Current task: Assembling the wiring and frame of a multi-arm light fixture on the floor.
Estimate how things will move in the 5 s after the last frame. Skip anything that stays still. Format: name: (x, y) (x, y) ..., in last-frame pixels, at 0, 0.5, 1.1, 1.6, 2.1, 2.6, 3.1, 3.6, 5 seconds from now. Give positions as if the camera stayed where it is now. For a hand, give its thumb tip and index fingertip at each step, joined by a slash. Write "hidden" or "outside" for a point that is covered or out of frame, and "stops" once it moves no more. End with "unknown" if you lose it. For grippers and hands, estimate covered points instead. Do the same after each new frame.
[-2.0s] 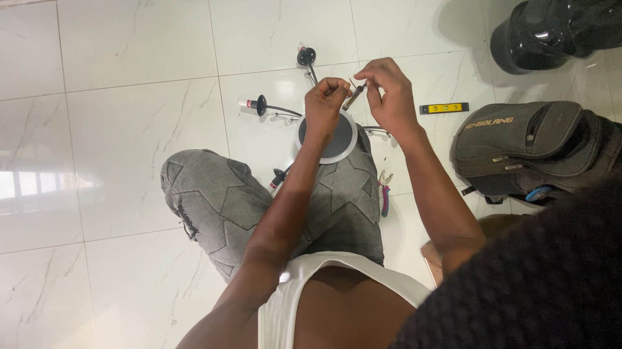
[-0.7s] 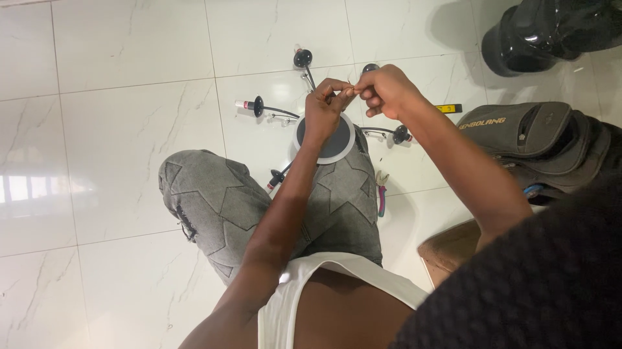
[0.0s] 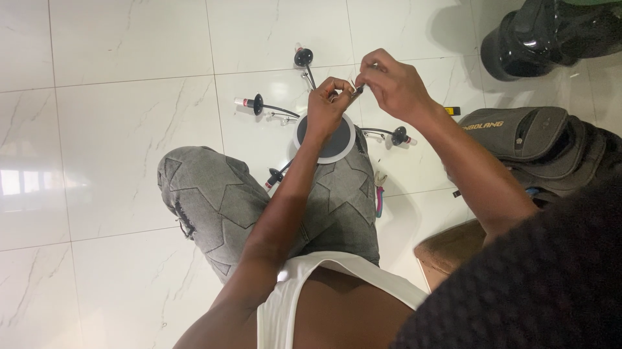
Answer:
right hand: (366, 78)/(361, 79) (356, 94)/(357, 87) (362, 84)/(365, 91) (360, 84)/(362, 94) (361, 87)/(359, 82) (360, 95)/(360, 89) (362, 85)/(362, 90) (361, 79)/(364, 88) (359, 82)/(362, 84)

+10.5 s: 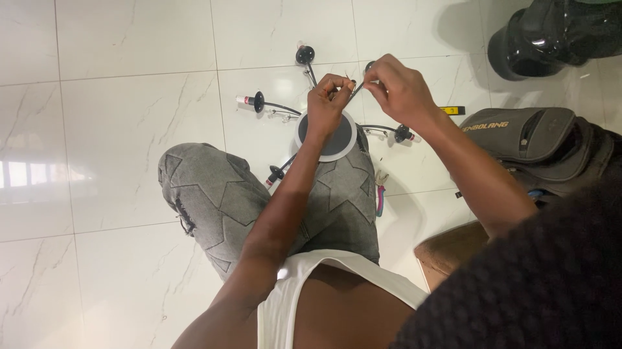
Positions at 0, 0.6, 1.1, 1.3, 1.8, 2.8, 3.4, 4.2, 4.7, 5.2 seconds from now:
right hand: (364, 84)/(370, 77) (362, 88)/(365, 85) (359, 83)/(365, 94) (362, 85)/(366, 89) (360, 89)/(361, 84) (363, 84)/(366, 81) (359, 90)/(365, 85) (361, 87)/(364, 89) (365, 79)/(365, 80) (362, 87)/(359, 83)

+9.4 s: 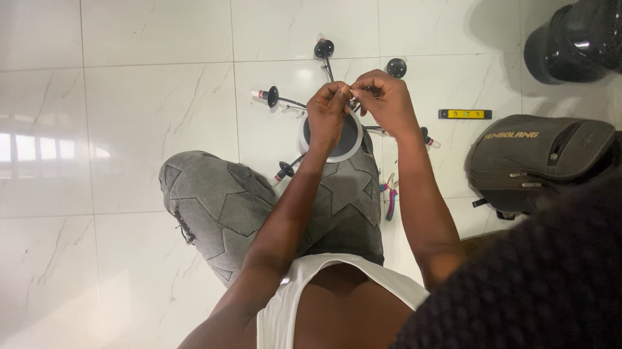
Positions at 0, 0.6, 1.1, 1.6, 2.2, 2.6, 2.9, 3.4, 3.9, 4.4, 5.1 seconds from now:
left hand: (344, 87)/(349, 88) (346, 88)/(349, 91) (341, 85)/(346, 91) (341, 86)/(346, 93) (349, 93)/(349, 95) (344, 90)/(349, 96) (346, 92)/(347, 93) (342, 90)/(347, 96) (335, 89)/(345, 92) (335, 97)/(338, 87) (339, 92)/(341, 84)
right hand: (355, 91)/(354, 91) (359, 88)/(360, 85) (356, 91)/(356, 87) (356, 89)/(356, 86) (359, 88)/(358, 86) (357, 88)/(356, 85) (358, 89)/(357, 86) (357, 90)/(356, 88) (359, 88)/(357, 83) (365, 83)/(362, 81) (364, 99)/(368, 79)

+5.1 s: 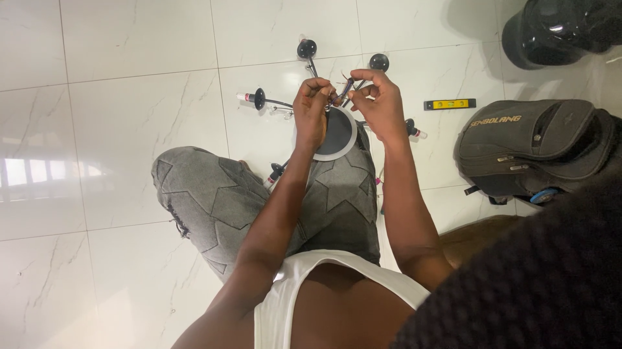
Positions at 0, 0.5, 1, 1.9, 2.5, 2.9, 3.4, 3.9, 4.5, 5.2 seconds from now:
left hand: (325, 89)/(326, 82) (319, 97)/(321, 82) (313, 84)/(319, 83) (320, 85)/(323, 81) (319, 85)/(323, 80) (318, 84)/(322, 78) (311, 83)/(315, 79) (311, 83)/(315, 79) (303, 82)/(308, 80) (310, 81)/(316, 79)
right hand: (350, 94)/(352, 75) (351, 84)/(349, 71) (352, 72)/(348, 67) (352, 86)/(353, 80) (349, 96)/(353, 88) (353, 95)/(355, 88) (353, 93)/(357, 85) (354, 97)/(353, 90) (327, 115)/(330, 105) (335, 112)/(337, 105)

